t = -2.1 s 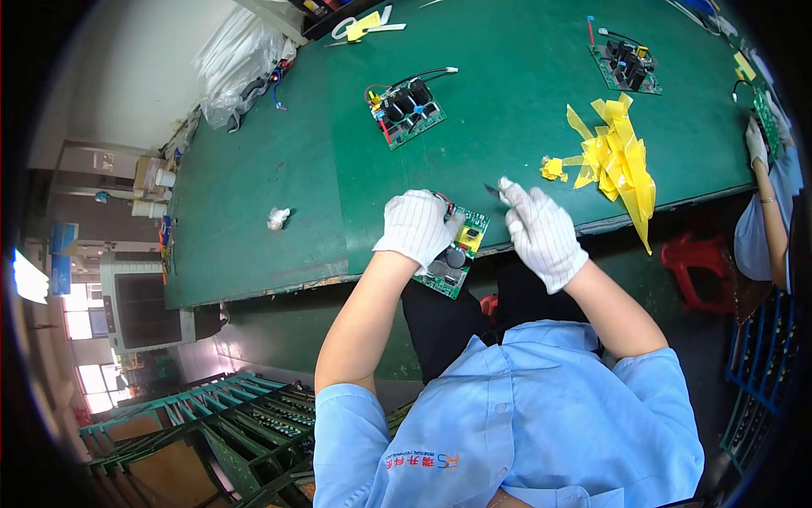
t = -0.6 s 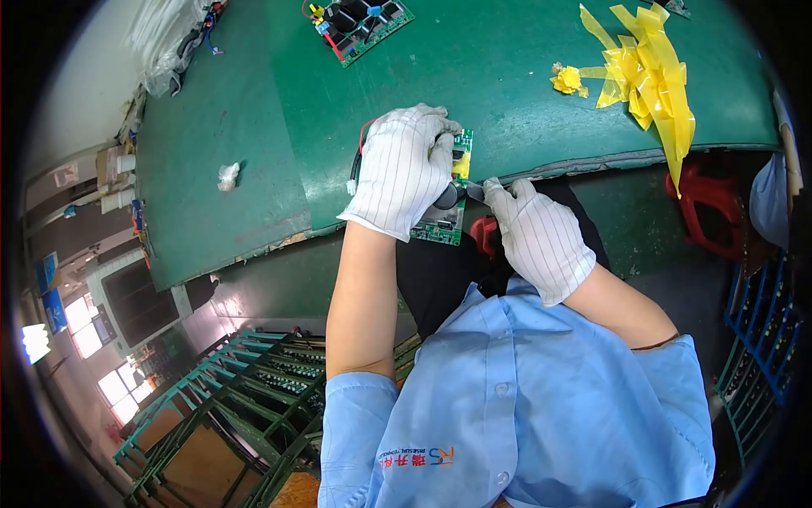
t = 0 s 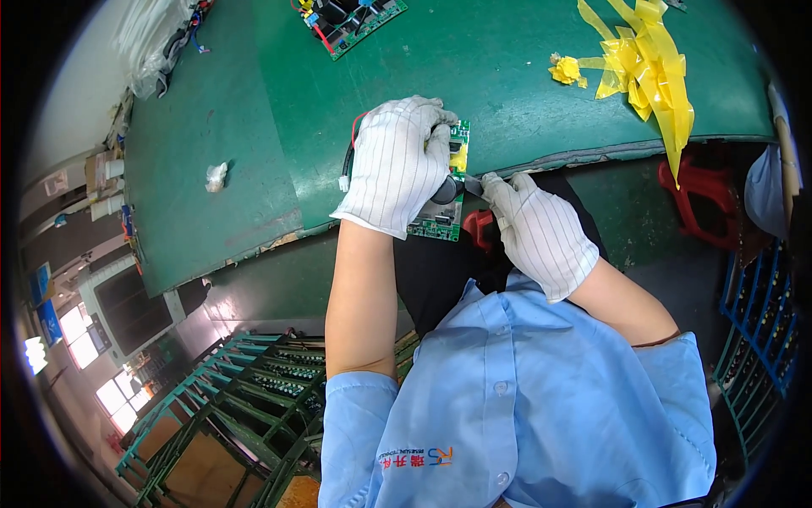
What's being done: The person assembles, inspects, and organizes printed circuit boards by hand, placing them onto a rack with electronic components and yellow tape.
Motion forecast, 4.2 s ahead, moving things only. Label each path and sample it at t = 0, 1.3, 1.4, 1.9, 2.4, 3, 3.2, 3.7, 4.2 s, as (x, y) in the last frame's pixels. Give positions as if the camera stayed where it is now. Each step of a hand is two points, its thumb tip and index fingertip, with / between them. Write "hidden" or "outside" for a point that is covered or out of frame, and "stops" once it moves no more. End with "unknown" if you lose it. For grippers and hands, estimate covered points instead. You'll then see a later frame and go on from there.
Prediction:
small dark scraper blade: (473, 185) (465, 167) (465, 161) (471, 179) (472, 175) (479, 175) (475, 179) hidden hidden
strip of yellow tape: (459, 156) (459, 156) (459, 156) (459, 156) (459, 156) (459, 156) (459, 156) (459, 156) (431, 153)
left hand: (438, 128)/(443, 120) (428, 126)/(441, 114) (427, 125)/(439, 114) (430, 125)/(442, 116) (429, 123)/(440, 117) (411, 118)/(430, 97) (411, 118)/(428, 99) (408, 118)/(415, 96) (398, 147)/(382, 114)
right hand: (503, 210)/(491, 180) (496, 184)/(468, 147) (491, 174)/(465, 135) (505, 193)/(478, 149) (497, 185)/(481, 156) (510, 187)/(486, 152) (511, 192)/(477, 156) (497, 191)/(466, 156) (488, 189)/(461, 160)

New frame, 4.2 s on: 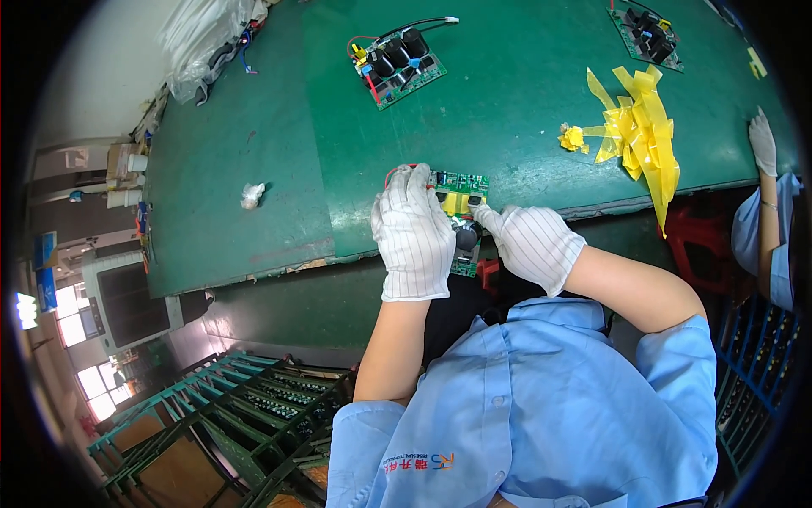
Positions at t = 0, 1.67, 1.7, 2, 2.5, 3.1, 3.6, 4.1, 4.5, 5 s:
green circuit board with capacitors and wires: (440, 221) (447, 222) (446, 222) (447, 221) (445, 225) (441, 223) (443, 221) (401, 230) (408, 210) (415, 222)
small dark scraper blade: hidden hidden hidden hidden (671, 132) hidden hidden (579, 205) (445, 201) (436, 212)
strip of yellow tape: (457, 203) (443, 205) (443, 205) (439, 213) (656, 112) (653, 143) (654, 142) hidden hidden hidden
left hand: (431, 195)/(420, 165) (409, 208)/(375, 153) (409, 211)/(375, 153) (393, 221)/(373, 152) (465, 224)/(441, 175) (435, 258)/(432, 196) (438, 252)/(456, 210) (348, 221)/(379, 196) (373, 210)/(402, 185) (398, 212)/(422, 199)
right hand: (501, 238)/(480, 212) (481, 240)/(462, 238) (481, 242)/(461, 239) (513, 254)/(519, 241) (684, 150)/(667, 119) (678, 176)/(668, 141) (676, 203)/(668, 152) (589, 212)/(586, 189) (459, 212)/(455, 196) (453, 222)/(447, 210)

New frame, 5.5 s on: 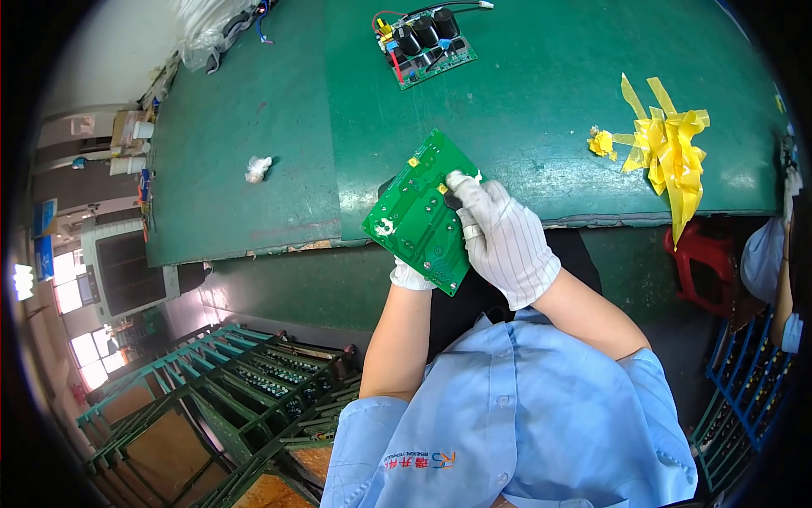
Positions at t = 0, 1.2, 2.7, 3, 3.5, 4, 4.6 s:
green circuit board with capacitors and wires: (425, 212) (431, 218) (422, 189) (500, 13) (668, 30) (682, 47) (682, 47)
green circuit board with capacitors and wires: (425, 47) (425, 47) (425, 47) (425, 47) (425, 47) (433, 35) (455, 150)
small dark scraper blade: (453, 201) (433, 176) (614, 169) (611, 175) (600, 188) (612, 181) (598, 194)
left hand: (409, 204)/(432, 188) (416, 200)/(440, 174) (385, 170)/(418, 146) outside (667, 15)/(664, 9) (451, 30)/(409, 32) (428, 139)/(433, 124)
right hand: (472, 210)/(459, 180) (451, 185)/(429, 145) (619, 182)/(631, 141) (609, 192)/(622, 158) (598, 196)/(608, 165) (609, 190)/(622, 165) (597, 207)/(609, 179)

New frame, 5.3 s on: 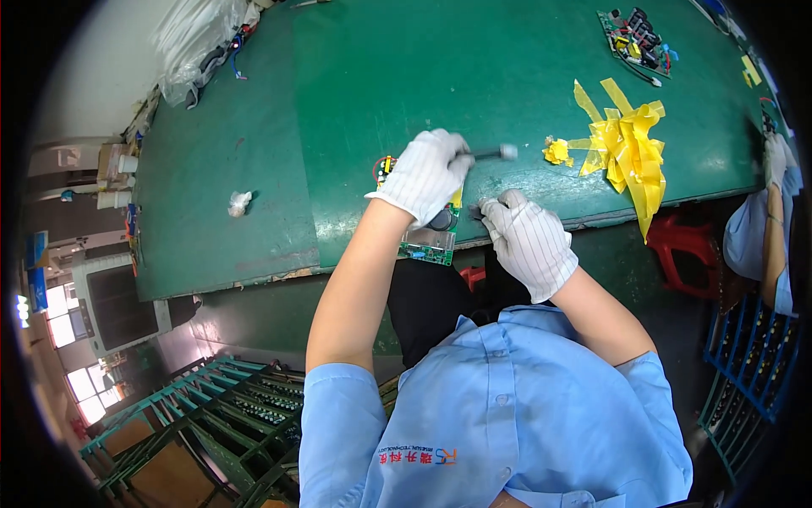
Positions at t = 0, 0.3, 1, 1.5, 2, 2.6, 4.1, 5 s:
green circuit board with capacitors and wires: (425, 210) (426, 202) (423, 205) (415, 206) (400, 213) (422, 189) (422, 206) (411, 236)
small dark scraper blade: (475, 212) (467, 217) hidden hidden hidden hidden hidden (497, 236)
strip of yellow tape: (457, 197) (457, 197) (457, 197) (442, 193) (432, 189) (432, 191) (645, 145) hidden
left hand: (470, 165)/(461, 165) (457, 134)/(455, 134) (439, 124)/(442, 124) (419, 111)/(425, 114) (408, 103)/(417, 107) (388, 109)/(404, 110) (417, 206)/(392, 180) (385, 228)/(411, 221)
right hand: (492, 223)/(487, 210) (485, 226)/(481, 217) (487, 222)/(469, 190) (483, 218)/(461, 193) (460, 206)/(448, 190) (507, 197)/(462, 152) (667, 188)/(656, 157) (512, 244)/(508, 231)

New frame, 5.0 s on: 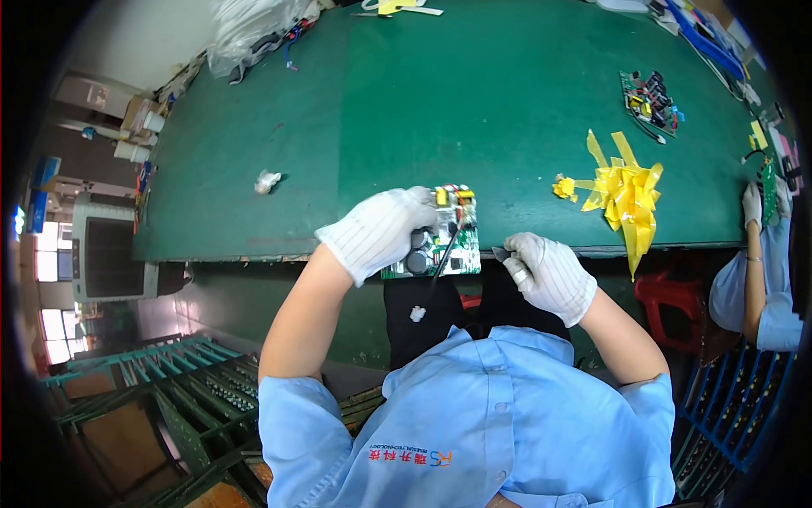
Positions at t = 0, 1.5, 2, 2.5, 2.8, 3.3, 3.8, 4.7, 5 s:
green circuit board with capacitors and wires: (431, 232) (450, 244) (452, 244) (455, 242) (453, 241) (428, 244) (427, 242) (355, 223) (383, 229)
small dark scraper blade: (500, 253) hidden hidden hidden hidden hidden hidden (451, 280) (429, 275)
left hand: (403, 229)/(427, 228) (445, 177)/(442, 176) (445, 175)/(444, 173) (445, 176)/(445, 174) (444, 174)/(445, 174) (395, 206)/(397, 196) (415, 280)/(418, 254) (363, 234)/(375, 220) (387, 243)/(396, 228)
right hand: (511, 262)/(510, 249) (471, 274)/(463, 260) (468, 270)/(454, 245) (478, 272)/(460, 248) (473, 268)/(454, 243) (587, 203)/(582, 182) (581, 220)/(575, 185) (460, 290)/(458, 267) (441, 286)/(437, 257)

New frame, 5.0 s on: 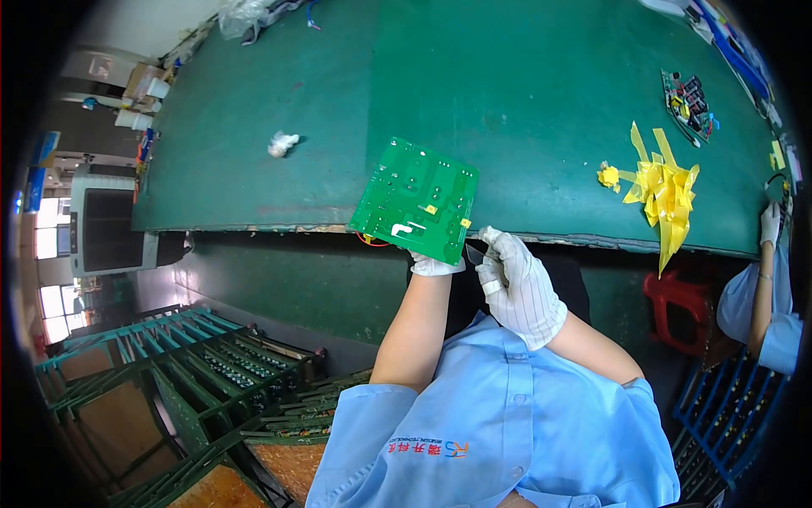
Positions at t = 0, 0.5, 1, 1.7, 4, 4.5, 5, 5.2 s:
green circuit board with capacitors and wires: (416, 199) (446, 220) (442, 223) (439, 224) (450, 217) (438, 219) stops
small dark scraper blade: (475, 254) (503, 250) (500, 248) (499, 250) (495, 232) (485, 241) stops
left hand: (420, 215)/(430, 199) (425, 234)/(447, 217) (415, 239)/(438, 222) (419, 230)/(442, 212) (412, 207)/(435, 188) (418, 219)/(443, 207) unknown
right hand: (485, 267)/(486, 235) (508, 265)/(508, 237) (506, 259)/(503, 231) (507, 262)/(502, 236) (511, 245)/(508, 227) (494, 254)/(493, 238) stops

